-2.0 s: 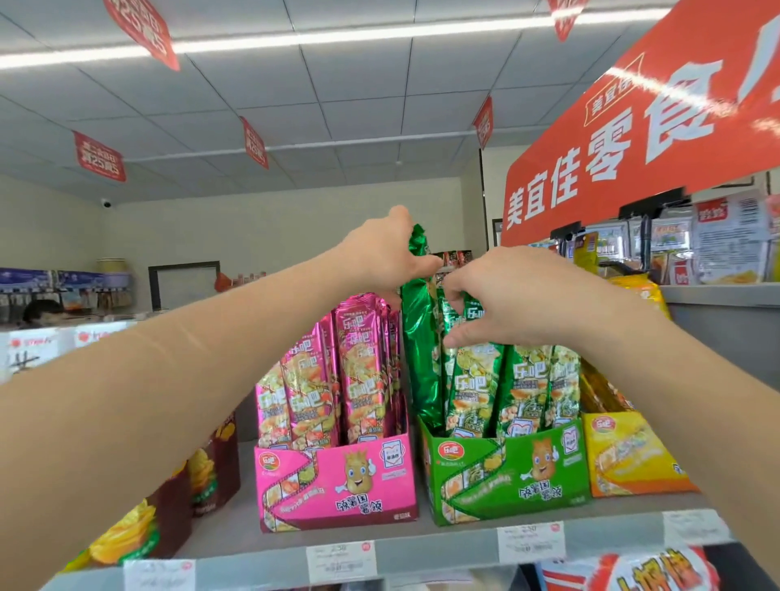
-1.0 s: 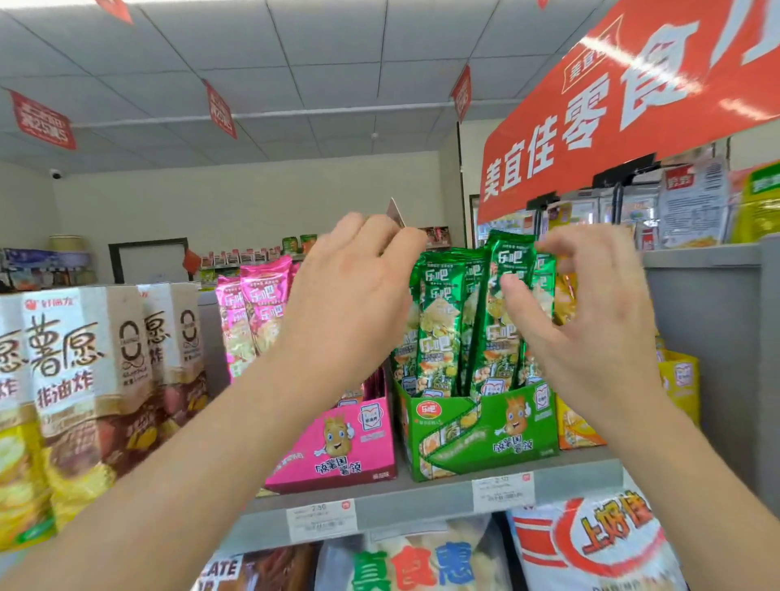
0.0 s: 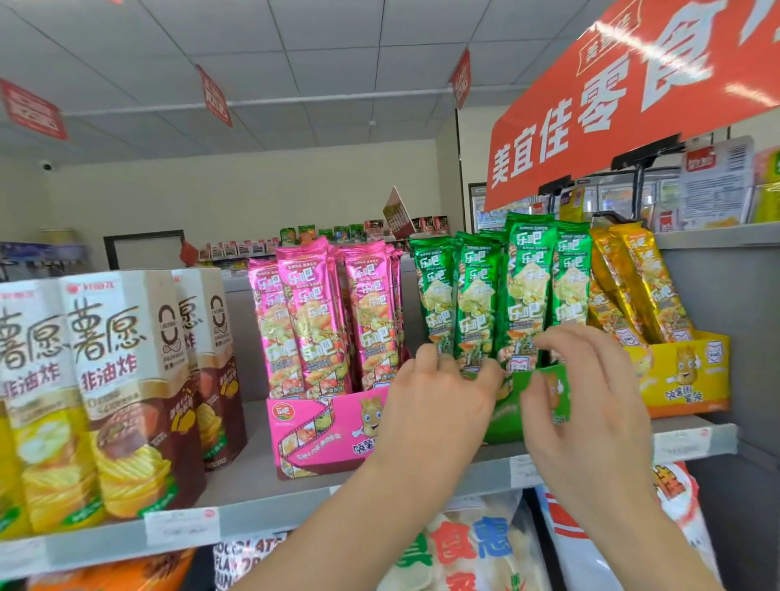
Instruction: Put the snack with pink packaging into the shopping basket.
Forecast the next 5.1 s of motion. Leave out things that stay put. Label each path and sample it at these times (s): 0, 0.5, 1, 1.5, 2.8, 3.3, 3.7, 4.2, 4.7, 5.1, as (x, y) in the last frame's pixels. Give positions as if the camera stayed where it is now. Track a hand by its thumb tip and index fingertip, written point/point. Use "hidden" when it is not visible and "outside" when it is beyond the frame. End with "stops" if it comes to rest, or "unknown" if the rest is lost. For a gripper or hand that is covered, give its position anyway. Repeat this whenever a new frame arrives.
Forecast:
pink snack packet: (372, 318) (372, 318) (356, 316) (444, 324) outside outside outside outside outside (532, 545)
left hand: (459, 410)/(470, 388) (324, 415)/(302, 390) (292, 438)/(244, 428) (319, 430)/(334, 391) (354, 435)/(392, 422) (376, 419)/(416, 392) unknown
right hand: (544, 374)/(536, 339) (361, 345)/(391, 295) (340, 354)/(367, 344) (442, 326)/(453, 270) outside outside outside outside/(573, 570) outside outside/(514, 524)

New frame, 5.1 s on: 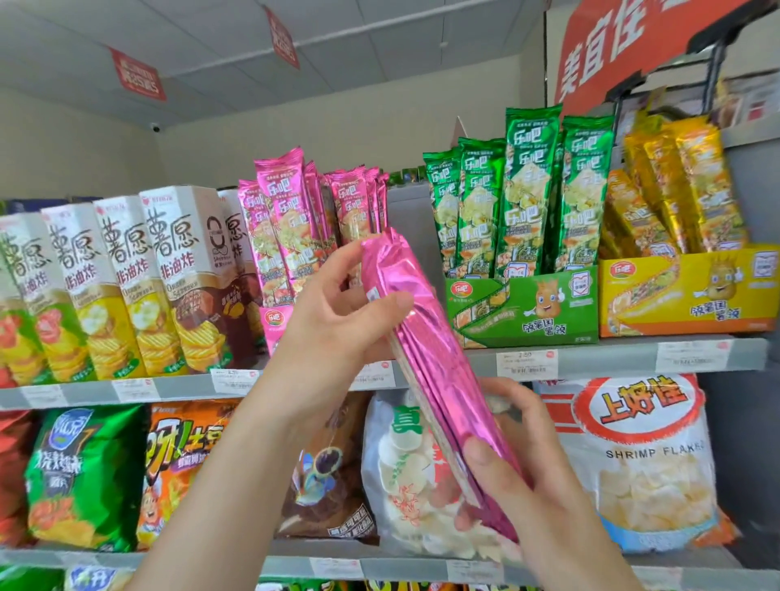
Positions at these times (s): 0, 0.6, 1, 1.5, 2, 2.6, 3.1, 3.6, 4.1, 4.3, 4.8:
pink snack packet: (439, 375) (403, 266) (345, 129) (335, 187) (328, 235) stops
pink snack packet: (352, 211) (352, 211) (352, 211) (355, 203) (358, 195) (463, 182) (456, 292) (447, 313) (495, 343) (527, 377) (514, 379)
left hand: (417, 299)/(402, 250) (401, 200)/(386, 176) (358, 55)/(352, 28) (355, 138)/(345, 103) (337, 244)/(346, 163) (339, 199)/(328, 162) (451, 322)/(431, 307) (477, 411)/(437, 328) (490, 440)/(480, 374) (524, 497)/(507, 410) (541, 525)/(509, 414)
right hand: (463, 463)/(465, 388) (413, 367)/(440, 310) (398, 212)/(360, 205) (357, 238)/(362, 216) (351, 221)/(362, 212) (489, 157)/(461, 136) (458, 273)/(433, 258) (449, 306)/(483, 256) (492, 350)/(491, 291) (576, 265)/(531, 243) (573, 252)/(491, 263)

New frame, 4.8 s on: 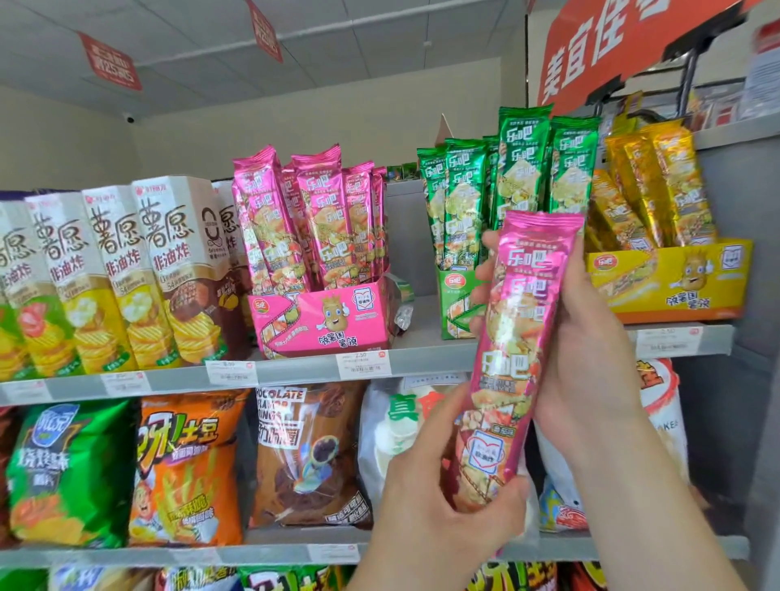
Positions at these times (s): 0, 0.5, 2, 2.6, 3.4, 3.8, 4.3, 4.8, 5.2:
pink snack packet: (512, 359) (519, 364) (478, 303) (427, 211) (497, 196) (486, 213) (420, 125) (333, 233) (373, 229)
torn pink snack packet: hidden hidden hidden hidden hidden hidden (352, 219) (337, 223) (325, 226)
left hand: (536, 495)/(507, 393) (505, 450)/(478, 368) (439, 152)/(485, 193) (445, 95)/(437, 83) (413, 287)/(390, 270) (392, 205)/(384, 202) (341, 194)/(342, 186) (312, 172)/(316, 184) (320, 183)/(319, 181)
right hand: (566, 241)/(488, 253) (554, 254)/(518, 271) (468, 365)/(467, 349) (431, 295)/(424, 257) (478, 141)/(530, 10) (464, 117)/(500, 32) (422, 76)/outside (346, 123)/(336, 156) (344, 182)/(362, 130)

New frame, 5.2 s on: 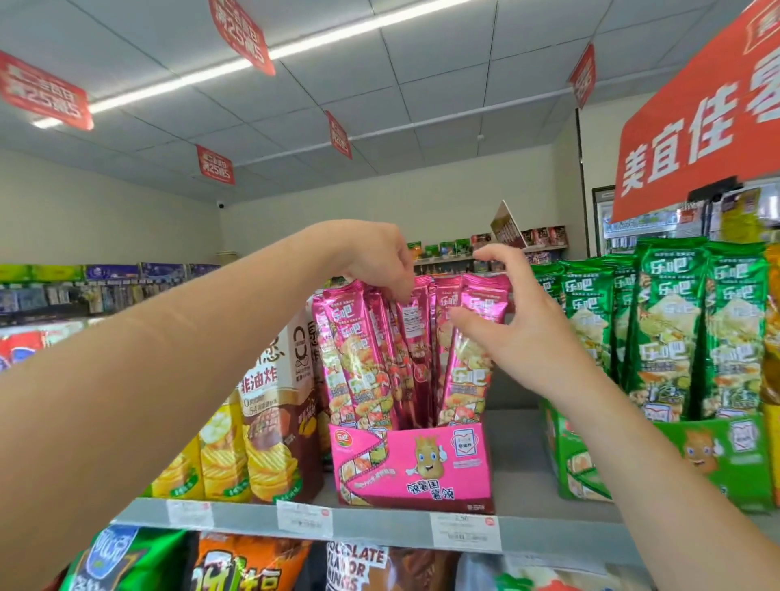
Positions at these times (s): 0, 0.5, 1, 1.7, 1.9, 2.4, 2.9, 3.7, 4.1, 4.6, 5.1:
pink snack packet: (473, 353) (468, 380) (467, 375) (429, 350) stops
torn pink snack packet: (416, 345) (417, 348) (414, 348) (383, 222) (365, 175) (373, 123) (394, 198) (561, 500) (576, 560) outside outside
left hand: (413, 299)/(412, 297) (413, 295)/(410, 286) (409, 302)/(409, 287) (351, 127)/(359, 121) (299, 71)/(303, 61) outside (291, 98)/(288, 84) (462, 470)/(385, 371) outside/(511, 524) outside/(524, 541) outside/(551, 573)
right hand: (447, 307)/(469, 254) (438, 302)/(440, 307) (434, 302)/(427, 297) (428, 266)/(440, 217) (399, 280)/(419, 219) (407, 247)/(407, 210) (477, 273)/(448, 228) outside/(666, 536) outside/(653, 560) outside outside

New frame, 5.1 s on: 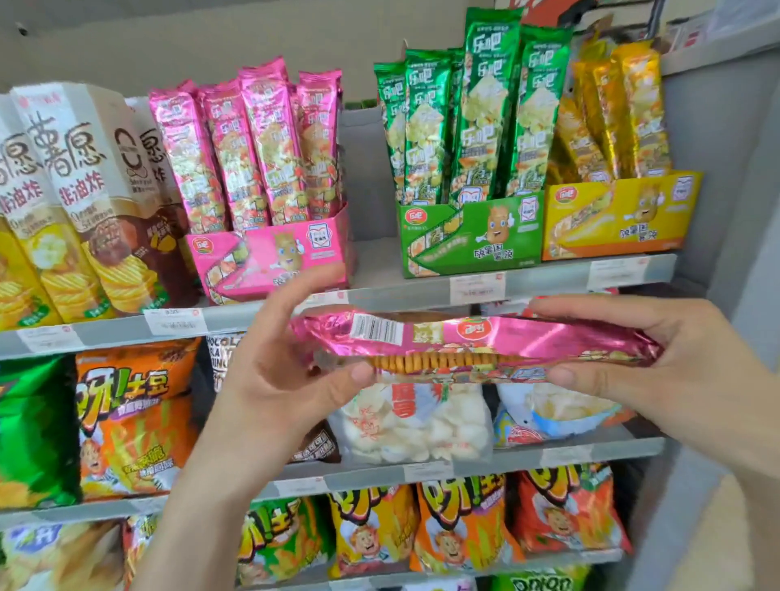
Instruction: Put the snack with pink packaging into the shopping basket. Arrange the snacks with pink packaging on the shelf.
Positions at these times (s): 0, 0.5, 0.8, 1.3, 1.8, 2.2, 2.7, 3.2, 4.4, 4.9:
pink snack packet: (275, 146) hidden hidden hidden hidden hidden hidden hidden (239, 130) (272, 118)
torn pink snack packet: (473, 345) (570, 579) outside outside outside outside outside outside hidden hidden
left hand: (382, 376)/(346, 275) outside/(468, 545) outside outside outside outside outside outside (302, 101)/(284, 102) (273, 82)/(293, 71)
right hand: (546, 388)/(533, 306) outside/(660, 575) outside outside outside outside outside outside (240, 124)/(311, 13) (299, 131)/(315, 48)

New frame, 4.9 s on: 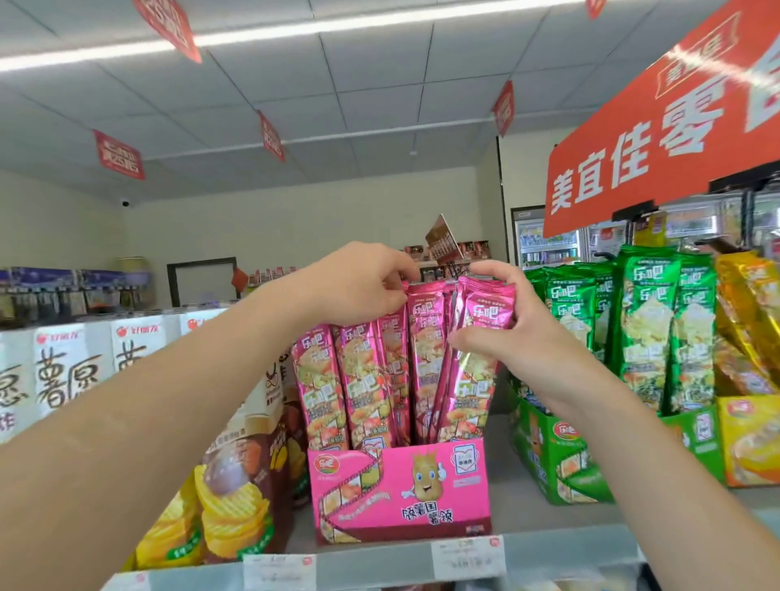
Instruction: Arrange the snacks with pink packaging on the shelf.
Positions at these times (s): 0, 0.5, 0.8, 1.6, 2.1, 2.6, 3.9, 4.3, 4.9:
pink snack packet: (473, 363) (476, 358) (462, 357) (438, 390) (438, 390) (438, 390) hidden hidden hidden
pink snack packet: (428, 359) (430, 357) (418, 236) (383, 140) (460, 274) (458, 359) (434, 369) (435, 384) (438, 353)
left hand: (409, 290)/(422, 278) (441, 315)/(439, 279) (413, 153)/(415, 141) (313, 32)/(301, 7) (401, 151)/(415, 154) (382, 182)/(415, 208) (371, 218)/(407, 249) (379, 227)/(413, 265) (395, 204)/(405, 218)
right hand: (444, 341)/(465, 271) (457, 297)/(464, 267) (433, 293)/(438, 281) (440, 264)/(458, 224) (503, 370)/(489, 333) (473, 418)/(458, 375) (445, 476)/(478, 404) (466, 501)/(474, 431) (459, 523)/(479, 432)

